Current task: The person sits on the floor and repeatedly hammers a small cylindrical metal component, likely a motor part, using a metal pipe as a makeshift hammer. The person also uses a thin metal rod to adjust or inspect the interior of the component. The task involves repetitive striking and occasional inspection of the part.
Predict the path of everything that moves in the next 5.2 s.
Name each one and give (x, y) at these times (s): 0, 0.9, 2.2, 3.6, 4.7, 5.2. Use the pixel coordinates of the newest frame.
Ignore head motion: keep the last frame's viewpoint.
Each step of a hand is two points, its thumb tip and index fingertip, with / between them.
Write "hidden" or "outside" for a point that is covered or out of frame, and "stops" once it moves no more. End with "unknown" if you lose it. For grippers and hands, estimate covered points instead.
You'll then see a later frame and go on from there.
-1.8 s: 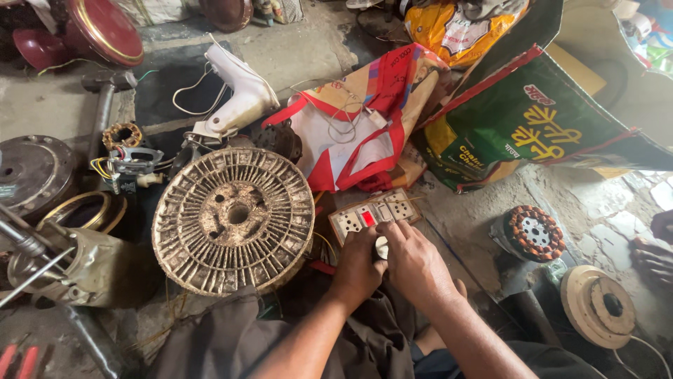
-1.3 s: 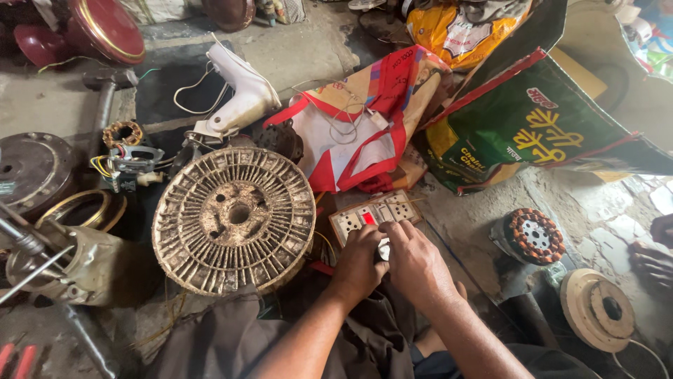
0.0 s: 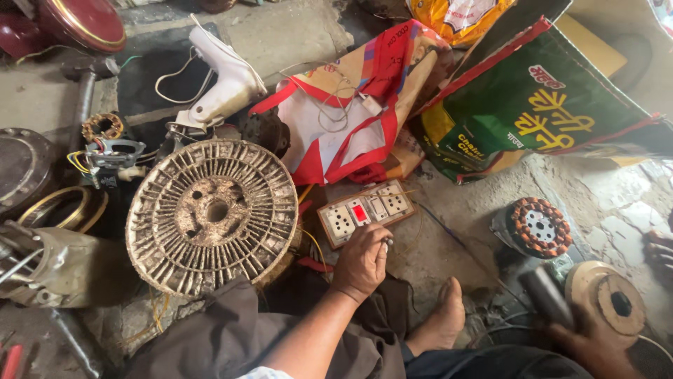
small cylindrical metal motor part: (383, 248) hidden (349, 223) (371, 213) (396, 249) (393, 251)
thick metal pipe: (548, 299) (560, 271) hidden hidden (393, 285) (398, 287)
thin metal rod: (388, 242) (402, 239) hidden (338, 188) (403, 244) (405, 248)
left hand: (384, 243)/(387, 233) (388, 253)/(388, 242) (330, 207)/(339, 203) (349, 192)/(360, 188) (405, 253)/(405, 235) (403, 252)/(400, 236)
right hand: (541, 326)/(562, 306) (493, 277)/(526, 269) (400, 266)/(410, 245) (373, 226)/(378, 208) (383, 304)/(404, 287) (388, 302)/(408, 287)

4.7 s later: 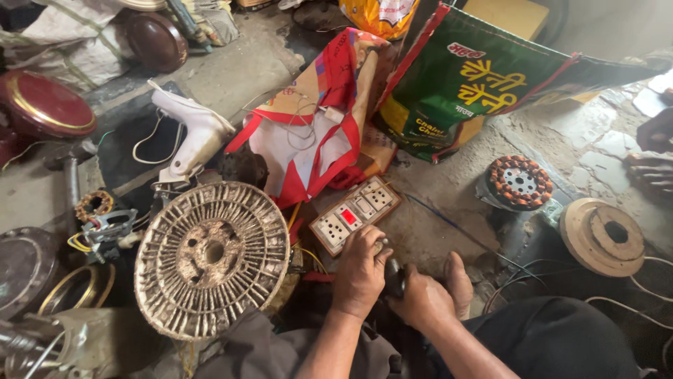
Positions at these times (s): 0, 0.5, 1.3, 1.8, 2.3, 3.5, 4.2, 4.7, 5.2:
small cylindrical metal motor part: (379, 248) (379, 251) (374, 255) (371, 258) (363, 252) (367, 249) (354, 250) (338, 251) (336, 265)
thick metal pipe: (394, 281) (398, 283) (411, 275) (424, 230) (405, 227) (403, 260) (596, 239) (467, 222) (467, 227)
left hand: (389, 249)/(382, 234) (389, 248)/(380, 235) (386, 260)/(376, 246) (381, 259)/(370, 243) (380, 258)/(354, 228) (379, 251)/(369, 240) (365, 237)/(351, 227) (300, 231)/(327, 218) (309, 257)/(319, 242)
right hand: (389, 302)/(406, 280) (392, 299)/(410, 279) (408, 301)/(429, 267) (399, 250)/(420, 235) (390, 245)/(413, 234) (419, 282)/(439, 251) (451, 256)/(468, 236) (455, 235)/(481, 205) (451, 239)/(480, 214)

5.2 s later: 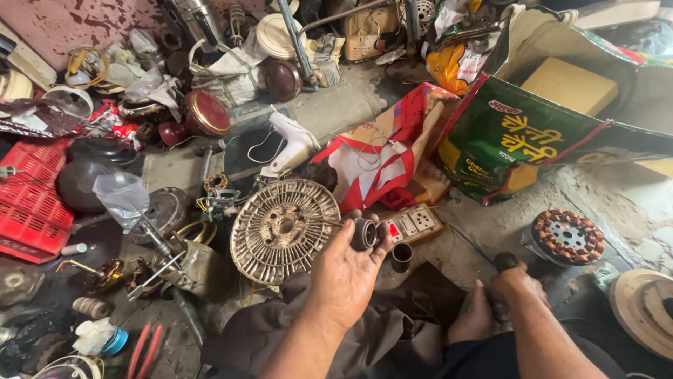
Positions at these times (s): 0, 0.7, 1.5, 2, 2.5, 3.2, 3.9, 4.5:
small cylindrical metal motor part: (364, 234) (360, 232) (387, 243) (369, 236) (402, 254) (402, 255) (411, 253) hidden
thick metal pipe: (506, 267) (499, 272) (502, 277) (505, 281) (505, 281) (505, 281) (505, 281) (494, 239)
thin metal rod: hidden hidden (351, 230) (381, 238) (404, 245) (400, 245) (415, 245) (422, 251)
left hand: (348, 223)/(357, 217) (337, 220)/(364, 223) (370, 236)/(387, 229) (400, 255)/(391, 238) (413, 263)/(402, 232) (411, 267)/(399, 233) (418, 250)/(414, 245) (420, 252)/(413, 247)
right hand: (490, 278)/(527, 262) (482, 279)/(514, 271) (494, 233)/(495, 219) (369, 222)/(361, 210) (415, 252)/(414, 242) (412, 251)/(411, 242) (431, 252)/(431, 240) (476, 256)/(489, 254)

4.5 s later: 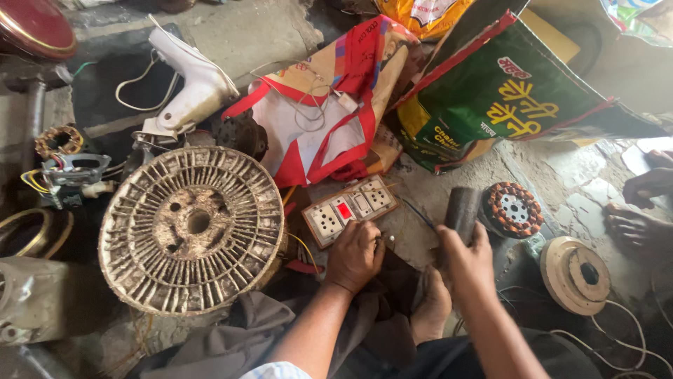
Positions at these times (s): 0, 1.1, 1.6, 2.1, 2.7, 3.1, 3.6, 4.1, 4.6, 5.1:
small cylindrical metal motor part: hidden hidden (324, 228) (314, 221) (330, 223) (331, 219) (331, 214) (332, 209) (320, 208) (369, 246)
thick metal pipe: (460, 220) (535, 248) (463, 234) (455, 234) (452, 234) (465, 234) (400, 253) (467, 251) (397, 279) (395, 313)
thin metal rod: (386, 238) hidden (297, 200) (293, 199) (300, 208) (374, 224) hidden hidden hidden (362, 220)
left hand: (383, 239)/(376, 234) (373, 230)/(360, 230) (309, 211)/(309, 209) (300, 205)/(306, 205) (325, 215)/(318, 213) (378, 243)/(369, 229) (375, 239)/(371, 216) (319, 195)/(322, 193) (291, 188)/(327, 194) (399, 265)/(377, 212)
right hand: (441, 240)/(450, 234) (476, 258)/(515, 241) (455, 248)/(464, 252) (444, 251)/(461, 259) (441, 250)/(458, 257) (437, 274)/(466, 224) (413, 287)/(436, 241) (463, 270)/(482, 260) (406, 286)/(414, 265) (359, 186)/(368, 178)

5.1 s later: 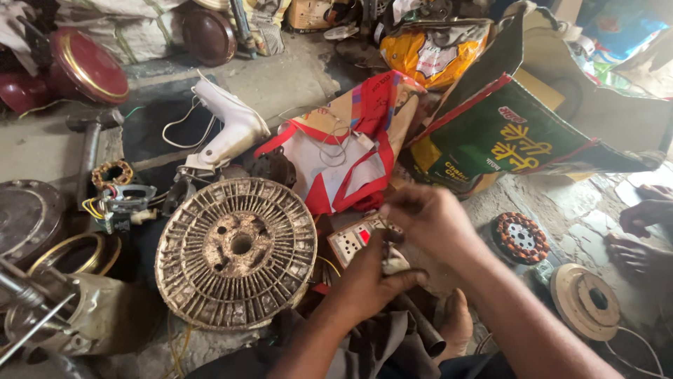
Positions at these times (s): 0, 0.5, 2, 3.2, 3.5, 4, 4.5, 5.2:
small cylindrical metal motor part: (393, 263) (381, 258) (368, 244) (386, 240) (391, 256) (381, 239) (373, 246) (398, 260)
thin metal rod: (386, 240) (436, 208) (418, 245) (447, 246) (465, 245) (456, 245) (467, 259) (455, 263)
left hand: (422, 278)/(398, 234) (402, 254)/(396, 249) (346, 229)/(377, 229) (389, 249)/(388, 224) (416, 265)/(393, 233) (372, 227)/(389, 226) (347, 220)/(388, 232) (430, 286)/(402, 239)
right hand: (384, 210)/(389, 204) (471, 184)/(467, 189) (421, 278)/(421, 271) (458, 275)/(455, 272) (496, 267)/(496, 265) (493, 268)/(495, 259) (513, 258)/(509, 247) (501, 260)/(504, 241)

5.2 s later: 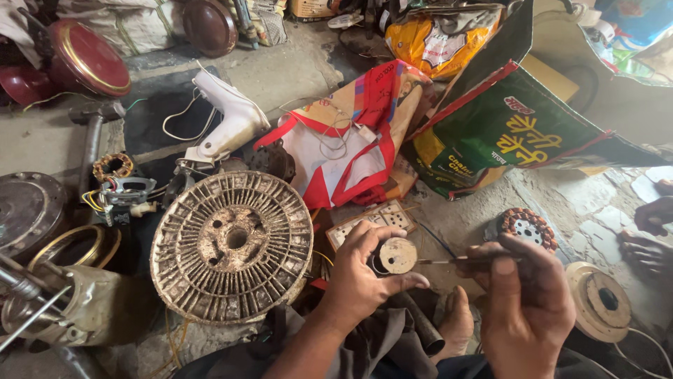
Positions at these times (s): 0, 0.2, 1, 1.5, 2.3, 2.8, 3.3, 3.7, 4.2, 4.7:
small cylindrical metal motor part: (394, 257) (394, 256) (393, 259) (391, 262) (383, 261) (383, 264) (382, 263) hidden hidden hidden
thick metal pipe: (420, 323) (420, 323) (420, 323) (420, 323) (420, 323) (420, 323) (420, 323) (417, 305) (415, 291) (525, 261)
thin metal rod: (454, 261) (433, 265) (419, 262) (401, 265) (387, 259) (385, 263) (384, 258) (391, 256) (398, 252) (398, 250)
left hand: (426, 285)/(399, 236) (426, 284)/(398, 232) (419, 282)/(399, 235) (412, 288)/(399, 239) (393, 280)/(385, 241) (395, 278)/(384, 243) (392, 279)/(385, 241) (396, 258)/(398, 244) (402, 261)/(394, 249) (395, 259)/(391, 250)
right hand: (503, 260)/(507, 239) (469, 273)/(475, 253) (453, 269)/(450, 244) (423, 273)/(416, 262) (401, 255)/(396, 241) (399, 258)/(394, 239) (396, 251)/(390, 232) (393, 258)/(386, 241) (412, 298)/(424, 270) (480, 284)/(514, 252)

